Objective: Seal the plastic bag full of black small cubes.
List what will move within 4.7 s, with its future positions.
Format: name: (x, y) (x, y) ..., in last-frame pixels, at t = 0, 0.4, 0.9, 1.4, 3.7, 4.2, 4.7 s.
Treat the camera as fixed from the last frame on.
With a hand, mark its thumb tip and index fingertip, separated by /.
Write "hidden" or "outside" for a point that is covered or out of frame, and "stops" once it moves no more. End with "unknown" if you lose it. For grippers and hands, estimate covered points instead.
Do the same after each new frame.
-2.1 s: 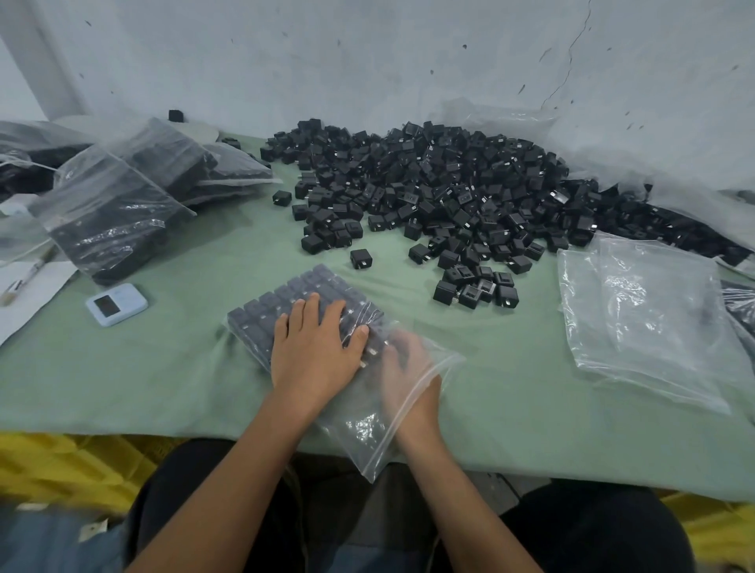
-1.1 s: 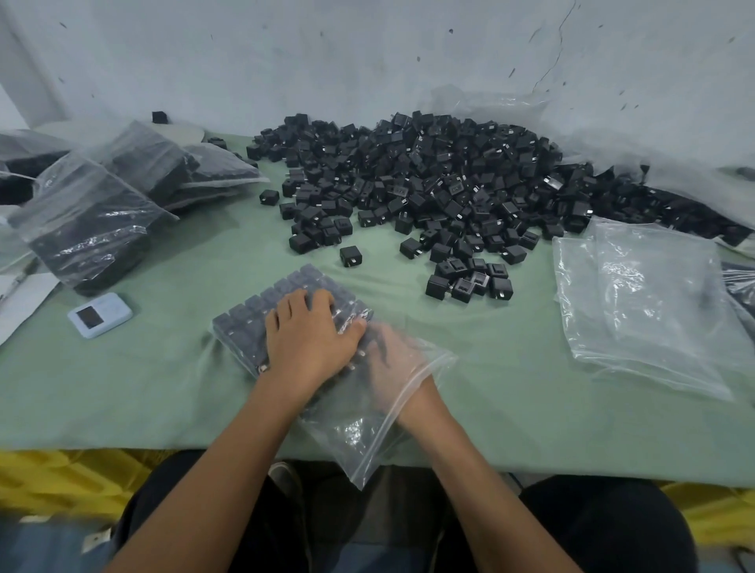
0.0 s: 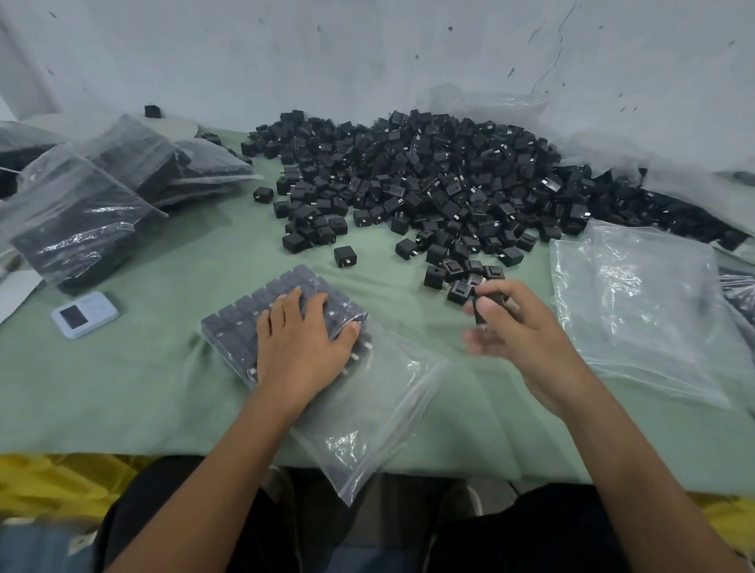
clear zip bag of black cubes: (316, 369) (316, 369) (316, 369) (316, 369) (306, 353) (309, 352) (309, 346)
small black cube: (490, 307) (420, 429) hidden hidden hidden hidden hidden
left hand: (353, 318)/(324, 295) (354, 318)/(325, 293) (355, 318)/(324, 293) (354, 320)/(323, 291) (429, 357)/(441, 358) (435, 356)/(440, 359) (441, 349)/(432, 333)
right hand: (479, 307)/(474, 296) (427, 427)/(405, 403) (374, 353)/(363, 332) (390, 339)/(389, 324) unknown

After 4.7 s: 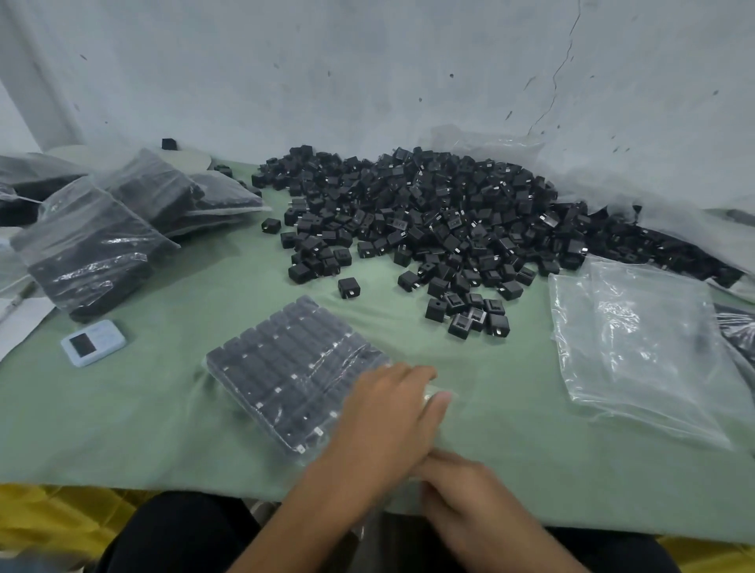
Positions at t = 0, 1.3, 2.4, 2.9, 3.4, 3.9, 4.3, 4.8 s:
clear zip bag of black cubes: (313, 380) (327, 389) (316, 388) (313, 388) (318, 391) (320, 394) (323, 394) (326, 394)
pair of small black cubes: (460, 326) (401, 463) hidden (337, 437) (345, 445) (347, 451) hidden hidden
left hand: (442, 386)/(433, 368) (373, 488)/(358, 492) (376, 465)/(379, 444) (381, 489)/(381, 458) (364, 509)/(360, 513) (280, 459)/(283, 445) (309, 430)/(288, 404) (305, 435)/(289, 405)
right hand: (423, 485)/(390, 470) (407, 490)/(385, 431) (356, 447)/(336, 436) (351, 457)/(335, 453) (317, 469)/(323, 442) (338, 461)/(329, 460) (318, 476)/(316, 462) (454, 419)/(435, 426)

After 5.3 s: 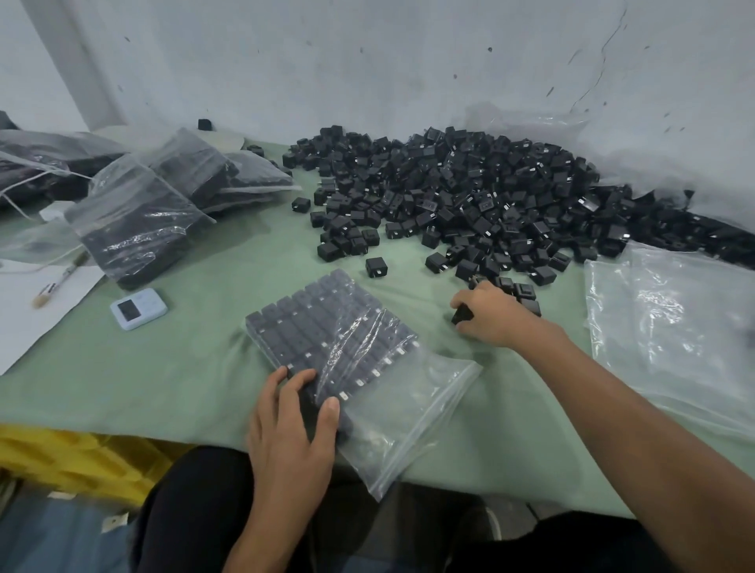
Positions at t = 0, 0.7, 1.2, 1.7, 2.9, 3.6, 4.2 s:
small black cube: (462, 313) (404, 424) (366, 412) hidden hidden hidden hidden
left hand: (331, 403)/(319, 375) (331, 403)/(319, 375) (332, 403)/(319, 374) (331, 401)/(318, 372) (406, 497)/(384, 472) (340, 381)/(328, 348) (339, 381)/(324, 349)
right hand: (456, 326)/(453, 303) (398, 427)/(395, 422) (355, 431)/(366, 407) (364, 415)/(355, 398) (360, 431)/(351, 393) (339, 425)/(341, 407) (500, 305)/(505, 306)

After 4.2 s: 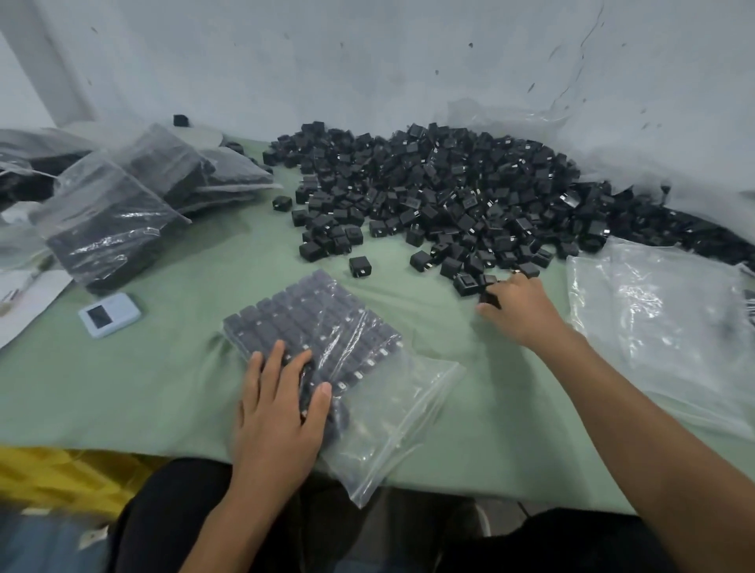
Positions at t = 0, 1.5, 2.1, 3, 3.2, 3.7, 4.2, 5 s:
small black cube: (511, 310) (511, 310) (511, 310) (506, 307) (513, 307) (425, 450) (395, 388) hidden
left hand: (322, 385)/(306, 352) (320, 384)/(308, 348) (322, 380)/(306, 347) (346, 376)/(321, 337) stops
right hand: (485, 303)/(490, 303) (361, 411)/(352, 382) (359, 399)/(355, 380) (504, 291)/(519, 301) (501, 313)/(517, 299) (426, 444)/(408, 438) (378, 399)/(381, 376) (376, 393)/(367, 376)

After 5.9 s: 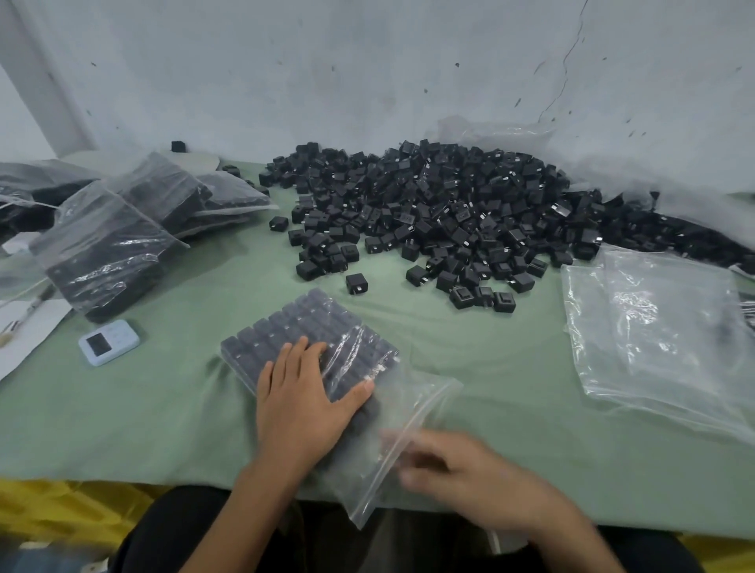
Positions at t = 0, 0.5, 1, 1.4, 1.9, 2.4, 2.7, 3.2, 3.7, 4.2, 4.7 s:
small black cube: (461, 297) (458, 294) (475, 319) (442, 457) hidden hidden hidden hidden hidden hidden hidden
small black cube: (356, 284) (356, 284) (356, 284) (356, 284) (356, 284) (356, 284) (356, 284) (356, 284) (355, 286) (480, 373) hidden
left hand: (368, 377)/(320, 335) (365, 376)/(320, 335) (366, 377)/(321, 336) (366, 377)/(320, 336) (367, 376)/(319, 334) (368, 376)/(320, 336) (367, 374)/(325, 340) (375, 366)/(323, 324) (374, 365)/(319, 319) (373, 365)/(320, 324) (376, 367)/(323, 328)
right hand: (402, 472)/(373, 443) (454, 300)/(451, 292) (473, 313)/(470, 307) (437, 467)/(430, 438) (376, 391)/(382, 360) (383, 398)/(373, 389) (387, 391)/(371, 380) (441, 433)/(421, 435) (358, 295)/(339, 277) (487, 382)/(468, 365) (407, 409)/(401, 403)

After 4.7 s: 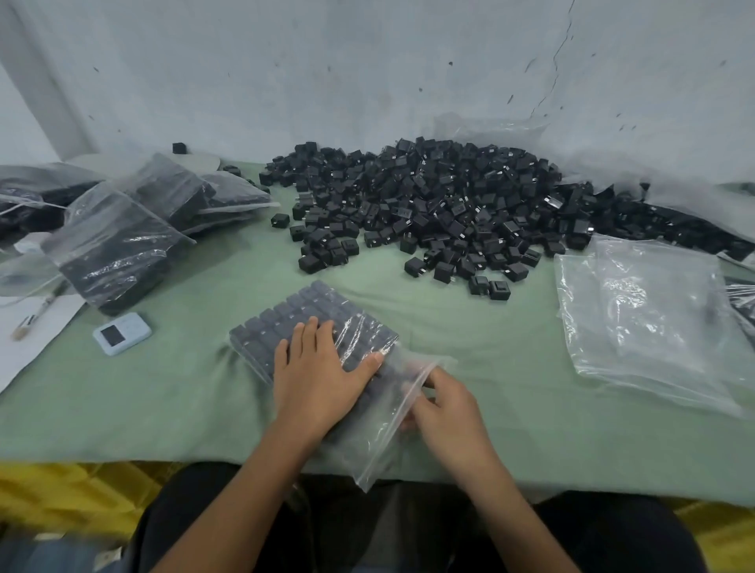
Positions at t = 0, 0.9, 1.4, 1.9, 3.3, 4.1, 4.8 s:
small black cube: (499, 289) (499, 289) (499, 289) (499, 289) (493, 285) (421, 416) (423, 375)
left hand: (377, 350)/(326, 316) (376, 350)/(326, 315) (375, 349)/(326, 314) (376, 348)/(326, 315) (387, 333)/(338, 303) stops
right hand: (407, 388)/(401, 383) (402, 360)/(395, 362) (407, 359)/(397, 368) (394, 369)/(395, 375) (493, 295)/(486, 280) (413, 410)/(402, 404) (408, 368)/(423, 343)

